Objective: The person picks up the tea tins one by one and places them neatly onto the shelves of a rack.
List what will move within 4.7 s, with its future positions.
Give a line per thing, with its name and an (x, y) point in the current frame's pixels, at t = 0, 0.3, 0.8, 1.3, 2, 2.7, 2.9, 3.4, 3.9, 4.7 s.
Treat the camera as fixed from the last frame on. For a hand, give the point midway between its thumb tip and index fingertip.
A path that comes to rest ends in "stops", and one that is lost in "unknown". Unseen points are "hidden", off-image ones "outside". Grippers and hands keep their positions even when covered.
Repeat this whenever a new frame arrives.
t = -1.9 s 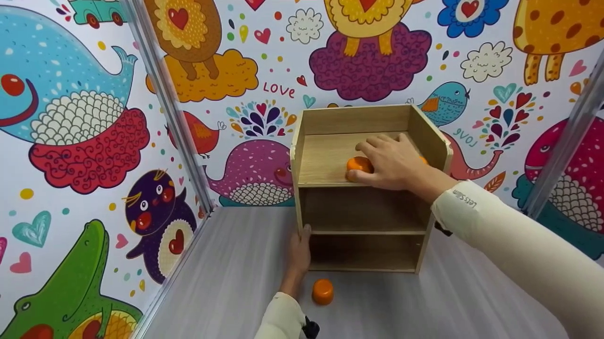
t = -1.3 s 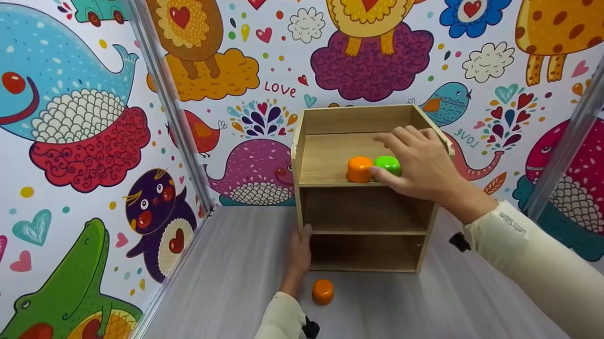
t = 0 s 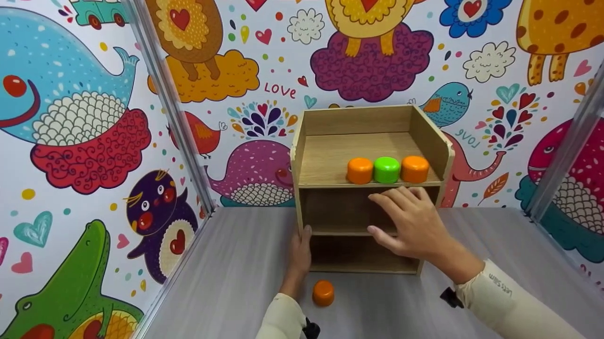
right hand: (370, 216) (366, 224) (355, 238) (348, 249) (333, 269) (325, 285) (325, 288) (322, 295) (318, 296) (315, 298)

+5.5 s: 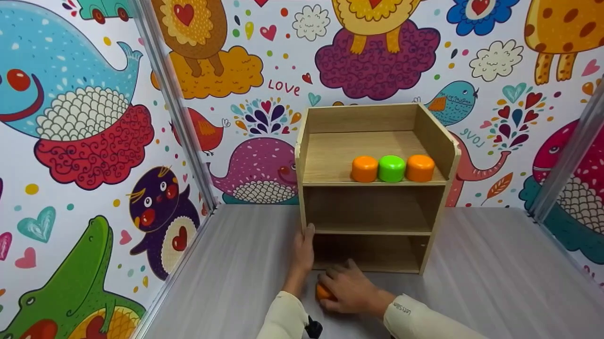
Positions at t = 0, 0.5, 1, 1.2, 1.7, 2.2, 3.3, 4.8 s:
orange tea tin: (326, 292) (327, 294) (330, 298) (334, 303) (337, 295) (336, 289) (333, 253) (339, 183)
right hand: (319, 295) (321, 296) (327, 303) (329, 308) (332, 301) (330, 296) (325, 256) (329, 185)

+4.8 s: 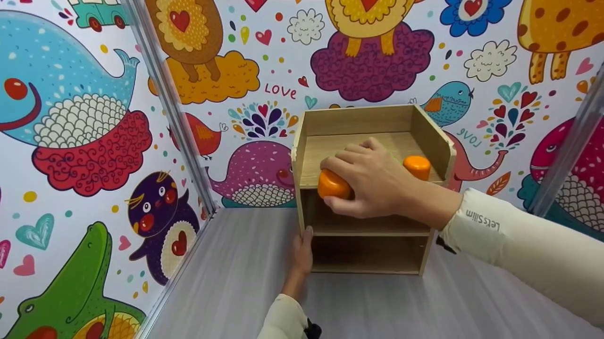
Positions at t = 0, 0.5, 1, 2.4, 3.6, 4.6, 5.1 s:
orange tea tin: (334, 186) (334, 166) (338, 154) (333, 161) (335, 169) stops
right hand: (324, 187) (323, 169) (327, 158) (323, 166) (326, 174) (325, 171) (333, 159)

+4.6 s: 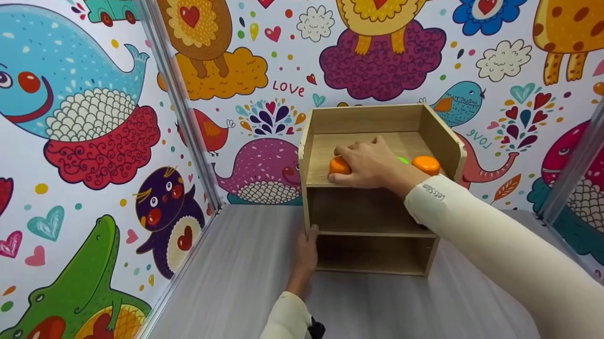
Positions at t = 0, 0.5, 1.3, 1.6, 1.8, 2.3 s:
right hand: (332, 170) (341, 158) (393, 134) (423, 132) (433, 136) (468, 149)

